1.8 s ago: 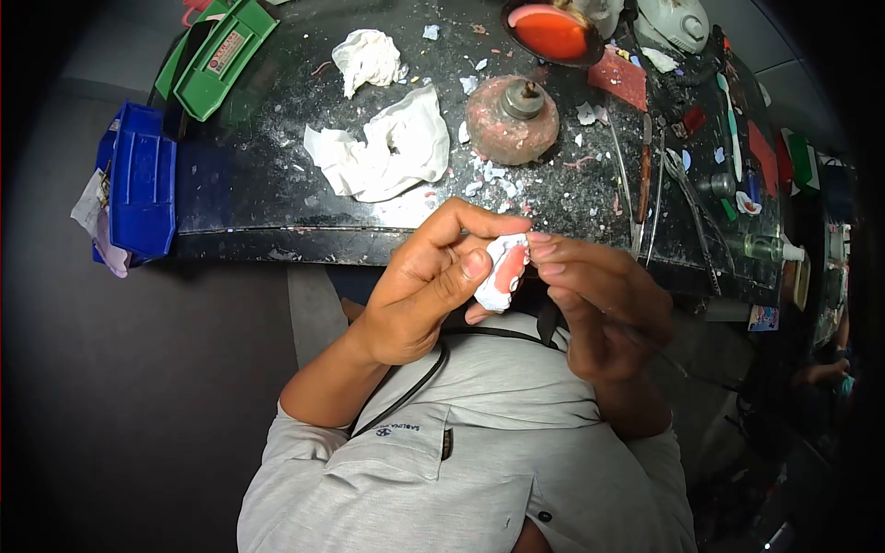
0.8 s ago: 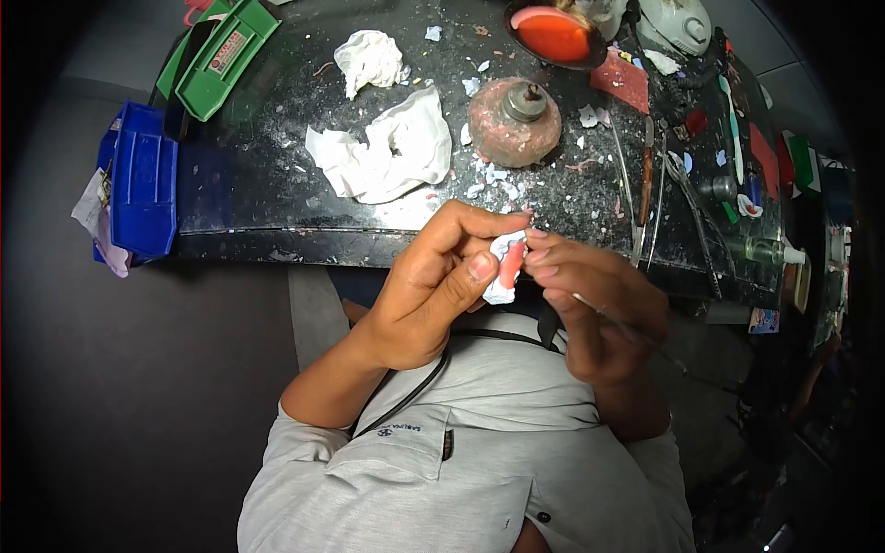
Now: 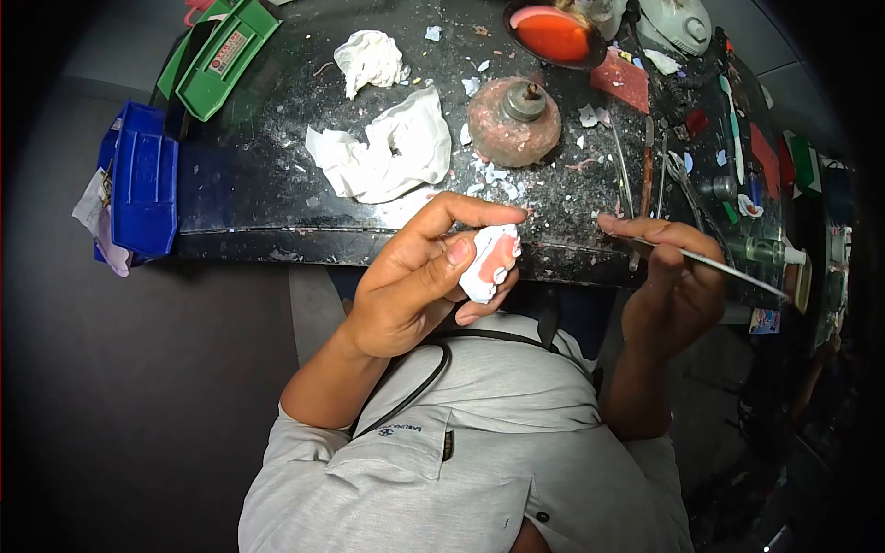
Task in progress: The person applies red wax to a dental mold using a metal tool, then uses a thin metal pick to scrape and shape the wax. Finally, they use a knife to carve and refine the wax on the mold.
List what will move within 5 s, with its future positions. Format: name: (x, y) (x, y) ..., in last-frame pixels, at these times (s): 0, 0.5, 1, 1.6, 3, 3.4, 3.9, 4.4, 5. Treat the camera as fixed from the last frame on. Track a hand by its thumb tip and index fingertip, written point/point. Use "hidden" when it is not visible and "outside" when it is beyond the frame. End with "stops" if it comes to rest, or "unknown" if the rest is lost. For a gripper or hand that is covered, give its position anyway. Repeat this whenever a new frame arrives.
white dental mold with red wax: (489, 263) (512, 247) (512, 253) (511, 254) (507, 252) (509, 250) (506, 254) (505, 258) (504, 263)
thin metal wax carving tool: (698, 259) (609, 337) (574, 354) (581, 371) (590, 351) (590, 347) (627, 287) (620, 290) (620, 284)
left hand: (465, 239)/(515, 213) (508, 278)/(485, 226) (512, 282)/(493, 245) (510, 283)/(493, 247) (501, 284)/(484, 237) (503, 276)/(489, 228) (495, 261)/(510, 206) unknown
right hand: (666, 258)/(653, 234) (563, 283)/(569, 245) (527, 303)/(533, 278) (535, 303)/(536, 280) (538, 296)/(543, 275) (540, 291)/(543, 277) (594, 271)/(580, 249) (583, 277)/(561, 256) (586, 270)/(567, 251)

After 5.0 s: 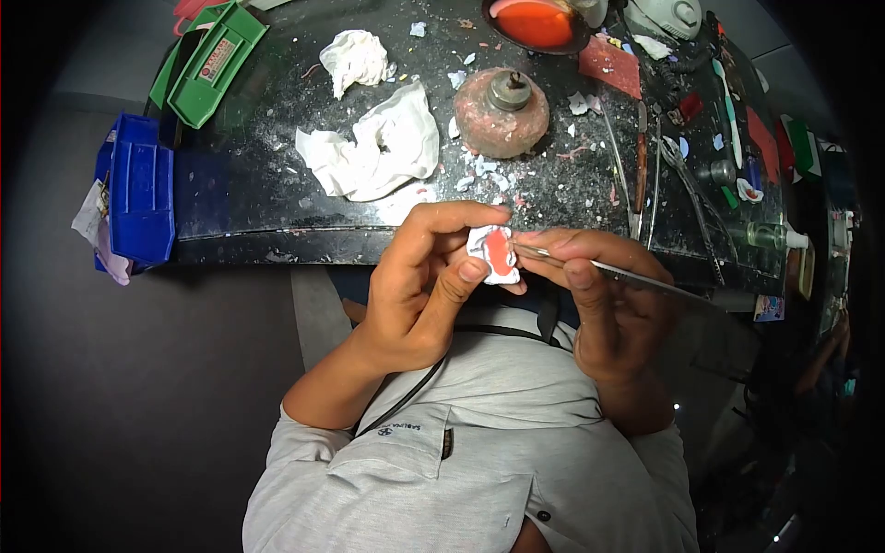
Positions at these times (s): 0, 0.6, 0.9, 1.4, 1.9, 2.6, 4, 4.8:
thin metal wax carving tool: (614, 272) (616, 271) (621, 263) (665, 264) hidden hidden (596, 371) (613, 365)
left hand: (483, 266)/(499, 213) (483, 265)/(498, 211) (478, 259)/(496, 207) (456, 249)/(492, 204) (470, 256)/(501, 212) (500, 275)/(471, 226) (505, 286)/(471, 250) (508, 287)/(470, 253)
right hand: (577, 259)/(557, 240) (576, 260)/(553, 249) (582, 257)/(562, 243) (641, 258)/(635, 237) (586, 260)/(570, 212) (558, 293)/(565, 259) (518, 314)/(514, 291) (533, 303)/(534, 278)

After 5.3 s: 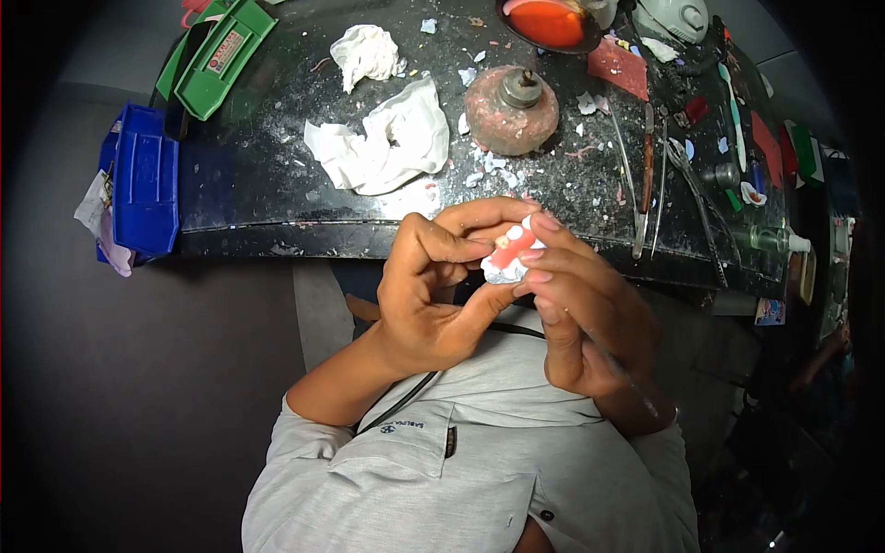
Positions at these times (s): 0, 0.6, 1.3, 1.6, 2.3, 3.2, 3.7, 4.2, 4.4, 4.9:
thin metal wax carving tool: (608, 359) hidden hidden (629, 331) (628, 337) (613, 331) (604, 328) hidden hidden hidden
left hand: (518, 285)/(482, 249) (507, 270)/(490, 212) (479, 239)/(542, 210) (474, 233)/(534, 209) (473, 232)/(529, 210) (481, 235)/(530, 217) (484, 231)/(527, 217) (488, 238)/(532, 222) (487, 237)/(526, 217) (484, 231)/(526, 210)
right hand: (532, 299)/(535, 274) (582, 311)/(589, 268) (591, 290)/(590, 259) (567, 288)/(563, 271) (558, 288)/(549, 277) (559, 286)/(551, 275) (547, 293)/(534, 280) stops

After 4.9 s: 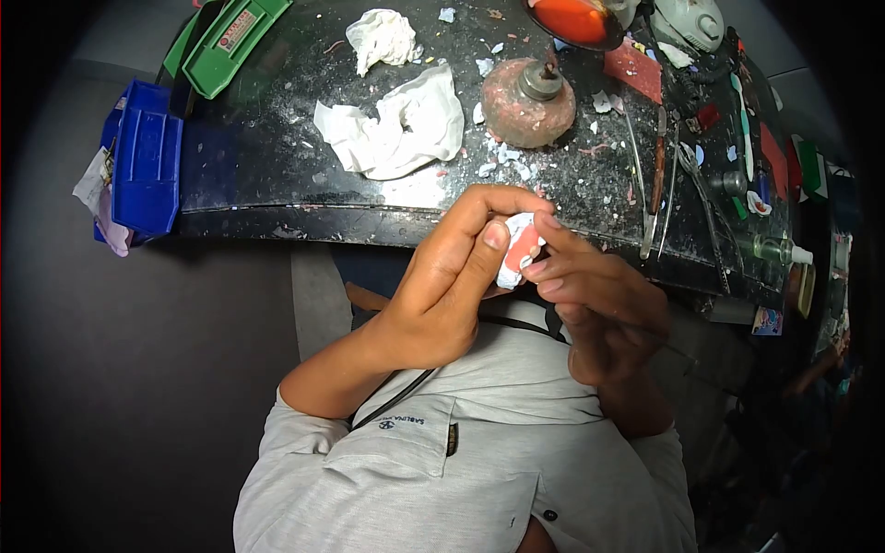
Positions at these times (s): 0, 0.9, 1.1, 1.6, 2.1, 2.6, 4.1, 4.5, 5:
thin metal wax carving tool: hidden hidden hidden (631, 321) (631, 306) (630, 302) (611, 353) stops
left hand: (500, 220)/(542, 202) (503, 221)/(542, 207) (504, 223)/(542, 209) (502, 221)/(542, 204) (505, 218)/(539, 198) (504, 222)/(526, 195) (509, 255)/(541, 197) (510, 255)/(540, 197) (491, 237)/(556, 220)
right hand: (568, 287)/(555, 277) (567, 283)/(558, 271) (568, 293)/(555, 283) (573, 283)/(559, 277) (566, 280)/(555, 271) (576, 289)/(560, 273) (552, 287)/(559, 263) (550, 279)/(554, 258) (564, 278)/(558, 256)

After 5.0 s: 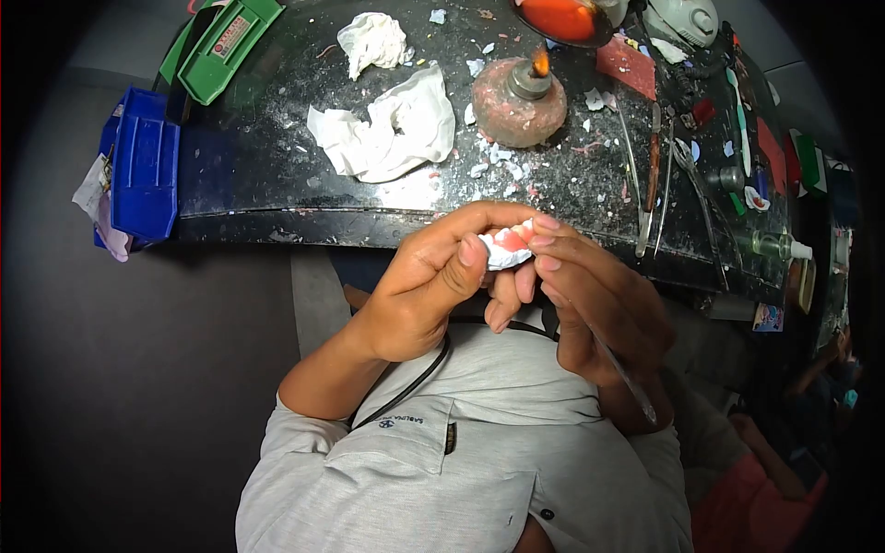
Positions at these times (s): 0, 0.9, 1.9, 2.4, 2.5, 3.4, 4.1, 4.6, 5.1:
white dental mold with red wax: (506, 247) (507, 244) (502, 227) (495, 230) (495, 231) (499, 248) (505, 267) (501, 263) (502, 237)
thin metal wax carving tool: (603, 348) (602, 346) (611, 321) (598, 328) (599, 329) (622, 322) (632, 321) (645, 296) (608, 319)
left hand: (478, 238)/(547, 220) (476, 229)/(544, 223) (511, 246)/(517, 193) (507, 256)/(503, 206) (507, 256)/(503, 206) (491, 250)/(528, 200) (483, 261)/(523, 203) (480, 257)/(513, 196) (513, 266)/(485, 215)
right hand: (555, 278)/(547, 256) (548, 271)/(541, 258) (548, 260)/(554, 234) (538, 270)/(543, 254) (539, 270)/(543, 254) (558, 279)/(554, 263) (565, 296)/(558, 285) (605, 242)/(598, 222) (554, 272)/(560, 247)

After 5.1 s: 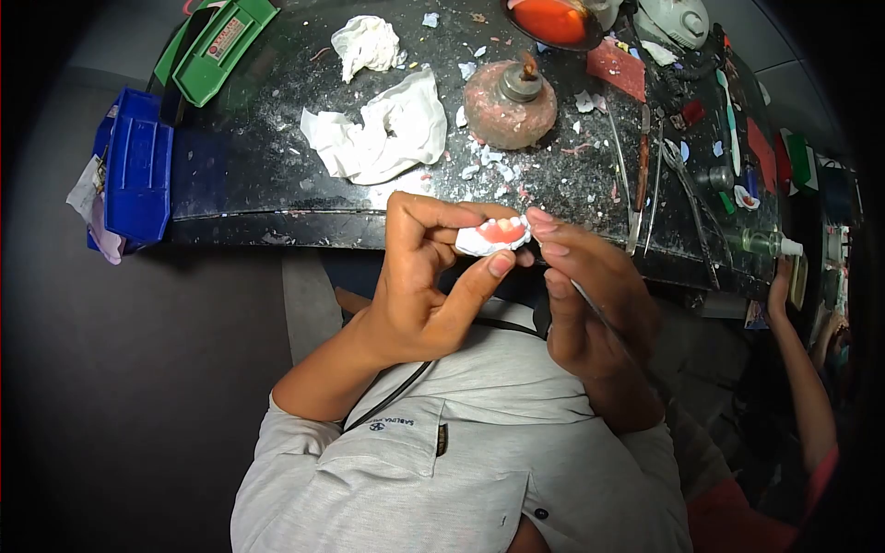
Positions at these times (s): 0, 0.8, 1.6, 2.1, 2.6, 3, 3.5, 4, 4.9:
white dental mold with red wax: (494, 236) (486, 241) (488, 255) (485, 281) (480, 288) (485, 260) (491, 241) stops
thin metal wax carving tool: (600, 315) (578, 343) (595, 338) (617, 332) (616, 340) (666, 318) (588, 332) (590, 351) (605, 317)
left hand: (504, 265)/(476, 215) (498, 266)/(472, 221) (492, 278)/(476, 230) (464, 289)/(478, 222) (447, 289)/(480, 240) (479, 268)/(475, 219) (502, 262)/(473, 230) (499, 267)/(471, 233) (491, 268)/(469, 229)
right hand: (545, 271)/(551, 245) (532, 272)/(525, 255) (541, 286)/(546, 266) (540, 316)/(540, 293) (541, 327)/(531, 298) (597, 260)/(601, 240) (533, 278)/(536, 253) (535, 271)/(529, 251) (544, 272)/(543, 252)

